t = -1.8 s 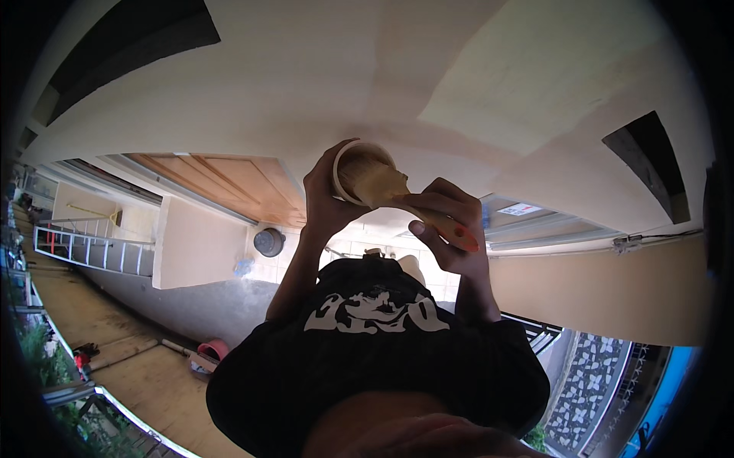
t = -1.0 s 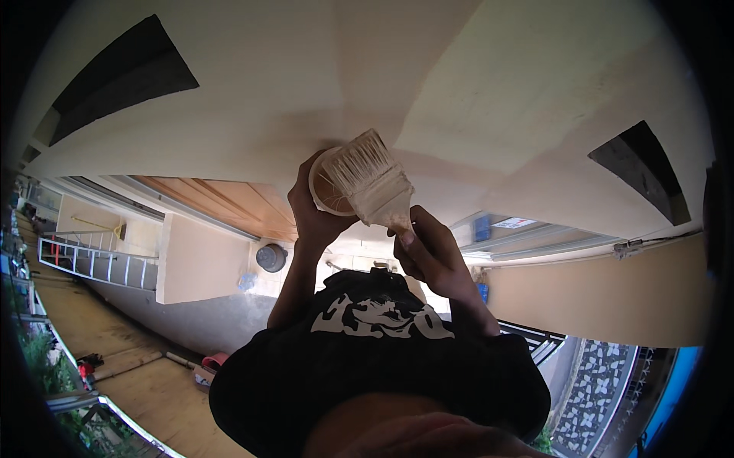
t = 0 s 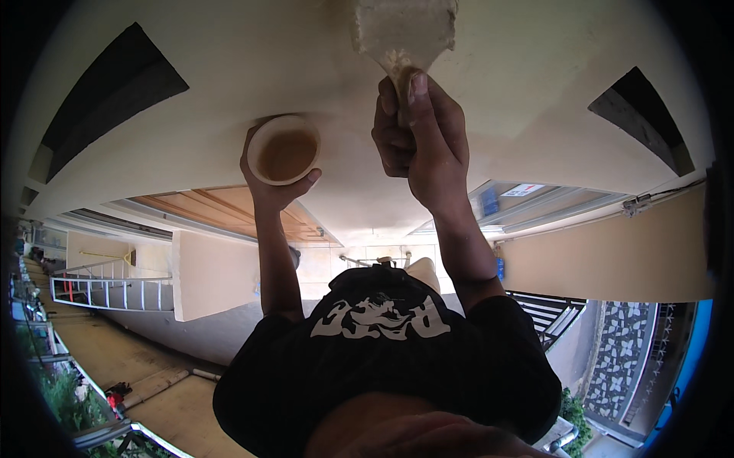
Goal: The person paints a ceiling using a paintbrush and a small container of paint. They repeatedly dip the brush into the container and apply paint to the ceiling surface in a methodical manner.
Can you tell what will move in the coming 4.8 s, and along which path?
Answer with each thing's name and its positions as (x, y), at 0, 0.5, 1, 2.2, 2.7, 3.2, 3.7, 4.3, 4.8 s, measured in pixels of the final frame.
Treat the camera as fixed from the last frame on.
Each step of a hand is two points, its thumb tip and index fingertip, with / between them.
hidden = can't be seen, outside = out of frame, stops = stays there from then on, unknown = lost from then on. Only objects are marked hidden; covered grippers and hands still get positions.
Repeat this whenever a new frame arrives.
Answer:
small round paint container: (284, 150) (286, 152) (277, 153) (275, 160) (269, 156) (269, 156) (277, 161) (306, 191) (312, 198)
paintbrush with orange-tipped handle: (405, 48) (376, 170) (369, 186) (490, 175) (481, 176) (424, 177) (540, 203) (411, 173) (394, 172)
left hand: (320, 171)/(282, 125) (320, 174)/(281, 125) (305, 176)/(273, 122) (304, 179)/(266, 124) (299, 171)/(259, 117) (299, 171)/(258, 116) (306, 176)/(271, 128) (337, 211)/(302, 162) (341, 216)/(306, 171)
right hand: (416, 74)/(386, 115) (380, 183)/(369, 202) (373, 196)/(360, 199) (474, 205)/(489, 189) (484, 199)/(483, 192) (427, 211)/(437, 195) (533, 218)/(532, 214) (402, 217)/(422, 191) (403, 211)/(410, 197)

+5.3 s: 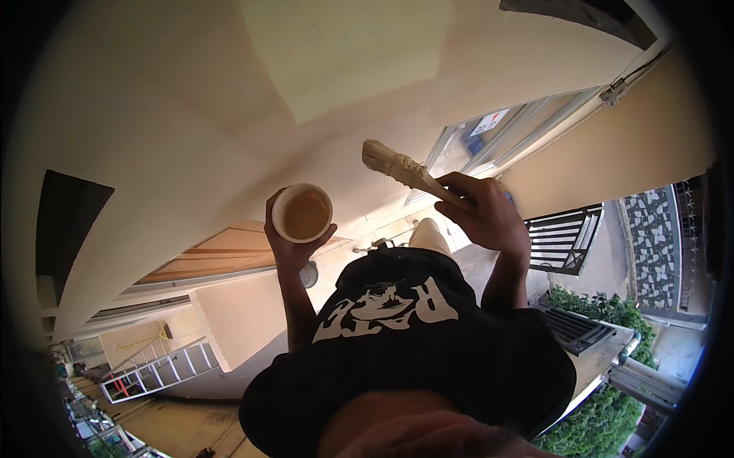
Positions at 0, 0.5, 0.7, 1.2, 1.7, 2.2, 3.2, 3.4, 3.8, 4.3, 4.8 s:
small round paint container: (303, 213) (362, 207) (363, 207) (356, 202) (354, 201) (359, 201) (292, 186) (264, 192) (233, 198) (231, 204) (226, 205)
paintbrush with orange-tipped handle: (417, 177) (396, 203) (390, 196) (360, 190) (364, 187) (391, 202) (360, 141) (375, 122) (353, 132) (461, 107) (417, 112)
left hand: (336, 228)/(294, 193) (387, 223)/(358, 182) (388, 223)/(356, 180) (386, 217)/(348, 170) (386, 217)/(343, 169) (391, 218)/(351, 172) (329, 192)/(274, 164) (300, 194)/(245, 171) (270, 198)/(217, 175) (264, 207)/(215, 177) (257, 208)/(209, 177)
right hand: (439, 206)/(437, 187) (428, 209)/(415, 186) (399, 202)/(393, 162) (359, 198)/(363, 164) (361, 194)/(370, 171) (395, 210)/(414, 198) (384, 156)/(383, 145) (404, 137)/(402, 128) (395, 149)/(396, 135) (469, 144)/(473, 130) (438, 142)/(437, 127)

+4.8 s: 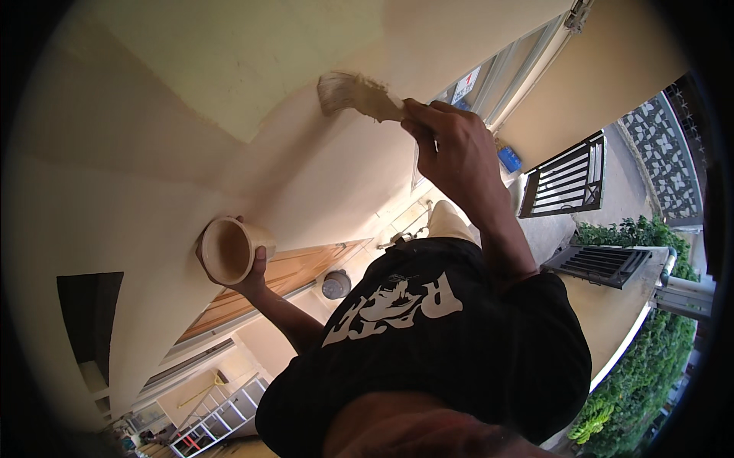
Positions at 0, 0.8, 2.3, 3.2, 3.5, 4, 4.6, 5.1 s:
small round paint container: (232, 251) (232, 246) (243, 239) (287, 258) (290, 255) (287, 262) (293, 259) (304, 247)
paintbrush with orange-tipped handle: (381, 104) (316, 146) (393, 131) (317, 161) (297, 179) (329, 179) (323, 159) (351, 171)
left hand: (261, 244)/(208, 229) (264, 241)/(209, 225) (277, 233)/(222, 222) (317, 252)/(267, 244) (319, 252)/(273, 239) (318, 258)/(271, 249) (326, 256)/(276, 245) (335, 251)/(287, 232)
right hand: (412, 127)/(406, 112) (366, 169)/(353, 145) (410, 148)/(417, 159) (325, 179)/(317, 178) (314, 187)/(317, 204) (342, 185)/(344, 201) (340, 167)/(340, 191) (368, 183)/(376, 191)

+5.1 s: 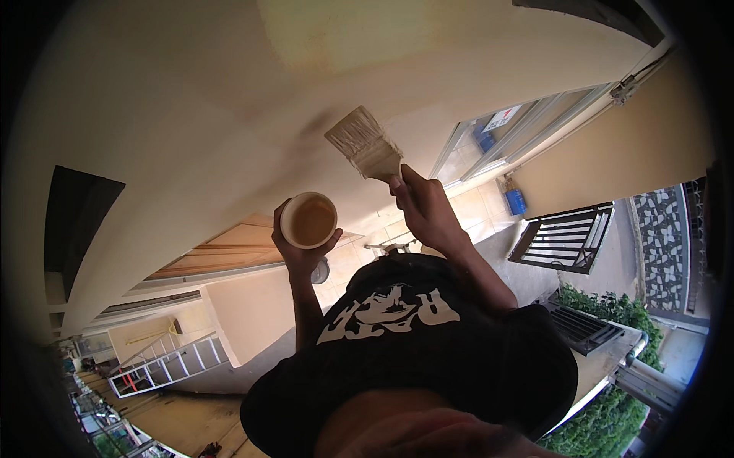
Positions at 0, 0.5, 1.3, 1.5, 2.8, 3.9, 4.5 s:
small round paint container: (309, 220) (316, 219) (324, 211) (327, 213) (366, 200) (368, 212) (372, 184)
paintbrush with orange-tipped handle: (378, 160) (514, 109) (518, 113) (437, 116) (412, 193) (440, 197) (446, 140)
left hand: (337, 232)/(296, 200) (346, 230)/(305, 198) (352, 225)/(316, 191) (354, 226)/(320, 192) (394, 210)/(359, 175) (428, 215)/(327, 147) (421, 195)/(323, 133)
right hand: (391, 176)/(395, 187) (504, 137)/(508, 129) (507, 141)/(510, 129) (434, 157)/(440, 135) (441, 207)/(434, 194) (443, 281)/(402, 239) (454, 194)/(412, 90)

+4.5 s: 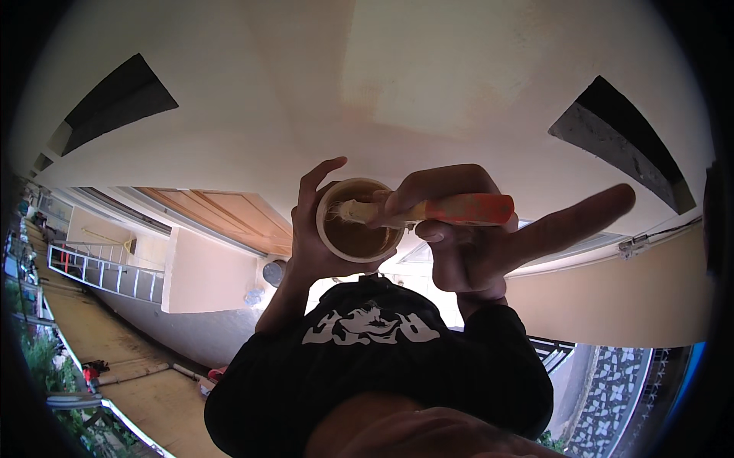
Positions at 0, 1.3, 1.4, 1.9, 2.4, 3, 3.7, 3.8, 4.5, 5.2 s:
small round paint container: (359, 221) (351, 202) (355, 203) (363, 211) (372, 223) (349, 193) (288, 186) (286, 184) (255, 170) (255, 170)
paintbrush with orange-tipped handle: (413, 211) (369, 196) (378, 203) (402, 209) (413, 230) (413, 183) (459, 158) (466, 162) (464, 170) (494, 191)
left hand: (393, 250)/(344, 163) (381, 230)/(350, 168) (383, 231)/(355, 171) (386, 238)/(361, 183) (392, 251)/(374, 190) (379, 217)/(344, 159) (322, 203)/(282, 156) (317, 203)/(277, 157) (280, 188)/(250, 136) (282, 192)/(259, 137)
right hand: (398, 248)/(410, 166) (373, 200)/(385, 173) (378, 210)/(391, 187) (391, 216)/(418, 205) (394, 235)/(402, 205) (411, 191)/(445, 169) (449, 160)/(484, 173) (466, 167)/(498, 183) (447, 178)/(469, 192) (487, 202)/(512, 213)

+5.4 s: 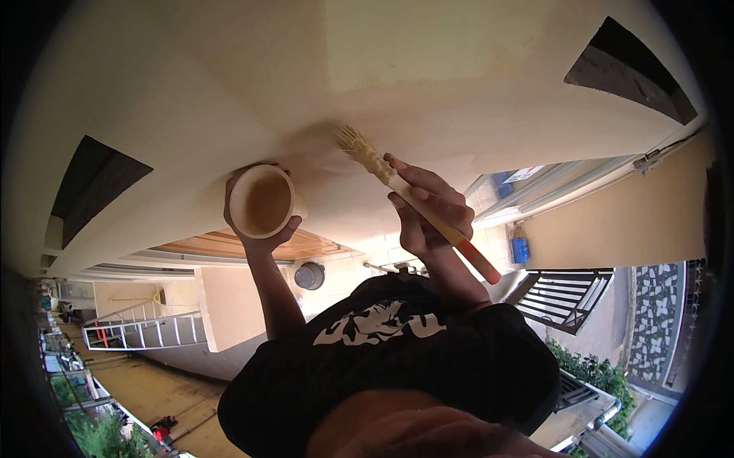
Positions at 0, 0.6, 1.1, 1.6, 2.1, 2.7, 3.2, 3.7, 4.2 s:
small round paint container: (262, 202) (264, 199) (266, 199) (261, 202) (261, 201) (261, 203) (260, 206) (310, 236) (393, 226)
paintbrush with orange-tipped handle: (397, 184) (436, 101) (548, 122) (484, 117) (451, 142) (567, 96) (519, 124) (459, 194) (424, 223)
left hand: (301, 218)/(254, 166) (301, 213)/(255, 167) (299, 216)/(255, 165) (290, 218)/(249, 163) (291, 219)/(247, 163) (290, 220)/(248, 165) (294, 216)/(246, 168) (342, 249)/(300, 208) (419, 239)/(389, 196)
right hand: (392, 191)/(406, 190) (443, 114)/(479, 110) (545, 130)/(569, 153) (475, 133)/(517, 129) (443, 153)/(461, 164) (553, 98)/(577, 109) (510, 126)/(526, 120) (452, 196)/(461, 197) (415, 234)/(414, 220)

